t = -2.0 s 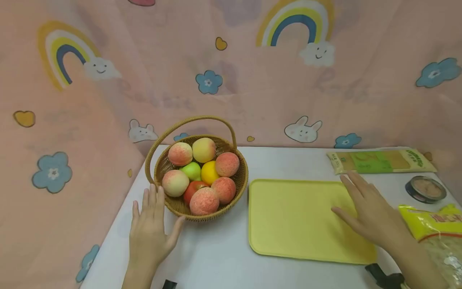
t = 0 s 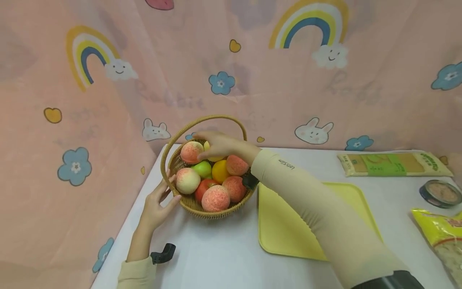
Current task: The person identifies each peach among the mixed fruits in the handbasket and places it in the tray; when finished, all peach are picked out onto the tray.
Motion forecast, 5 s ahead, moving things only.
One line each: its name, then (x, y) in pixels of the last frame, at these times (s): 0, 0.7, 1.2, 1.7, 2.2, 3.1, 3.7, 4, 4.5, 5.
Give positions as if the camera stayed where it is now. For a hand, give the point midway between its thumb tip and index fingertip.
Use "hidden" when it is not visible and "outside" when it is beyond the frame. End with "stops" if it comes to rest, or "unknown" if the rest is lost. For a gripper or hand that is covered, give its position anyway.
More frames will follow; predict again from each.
small pink peach: (192, 153) (188, 153) (187, 153) (187, 150) (215, 153) (285, 181) (285, 184) (286, 185) (283, 189) (283, 189)
right hand: (202, 147) (193, 153) (190, 151) (193, 150) (223, 153) (293, 182) (292, 184) (292, 186) (294, 180) (274, 158)

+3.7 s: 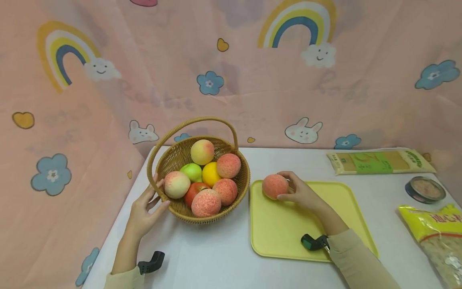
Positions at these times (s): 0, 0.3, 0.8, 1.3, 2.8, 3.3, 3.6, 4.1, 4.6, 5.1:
right hand: (282, 185) (283, 187) (285, 180) (264, 159) (207, 142) (210, 147) (211, 148) (210, 149) (203, 147) (203, 151)

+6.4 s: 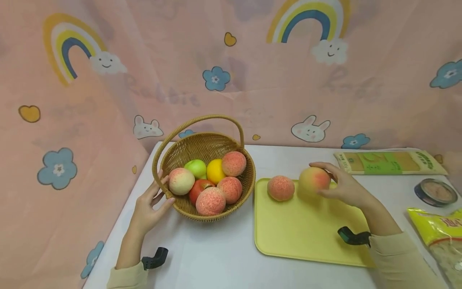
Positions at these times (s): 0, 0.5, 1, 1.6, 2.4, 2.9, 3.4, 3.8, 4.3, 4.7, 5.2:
yellow peach with red blush: (315, 181) (312, 189) stops
right hand: (317, 177) (315, 184) (316, 182) (298, 167) (249, 160) (244, 160) (237, 160) (238, 158) (232, 160) (231, 160) (242, 156)

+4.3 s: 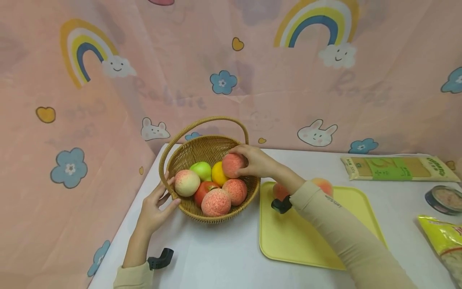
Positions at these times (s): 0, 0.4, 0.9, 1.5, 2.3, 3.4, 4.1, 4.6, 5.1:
reddish pink peach: (234, 165) (233, 165) (242, 160) (289, 167) (358, 185) (354, 197) stops
right hand: (238, 163) (237, 163) (248, 159) (295, 164) (363, 182) (360, 185) (325, 167) (266, 161) (223, 154)

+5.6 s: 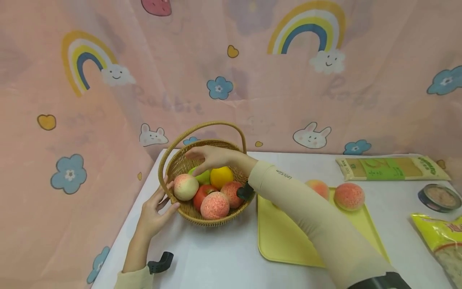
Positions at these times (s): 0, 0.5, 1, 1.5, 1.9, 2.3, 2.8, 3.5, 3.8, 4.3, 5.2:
cream and pink peach: (186, 187) (186, 187) (186, 188) (188, 173) (205, 174) (251, 186) (286, 219) (287, 232) stops
right hand: (196, 165) (189, 179) (190, 183) (195, 170) (213, 170) (259, 183) (293, 215) (293, 230) (293, 230) (287, 206) (231, 195)

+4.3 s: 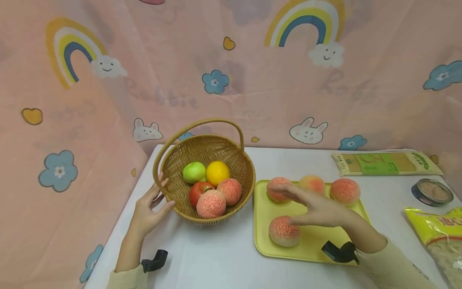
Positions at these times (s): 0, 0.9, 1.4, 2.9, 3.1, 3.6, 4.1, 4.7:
large pink peach: (211, 204) (211, 204) (211, 205) (254, 186) (279, 190) (318, 215) (323, 228) (322, 234)
right hand: (284, 203) (228, 192) (217, 200) (263, 184) (287, 187) (327, 210) (330, 222) (328, 229)

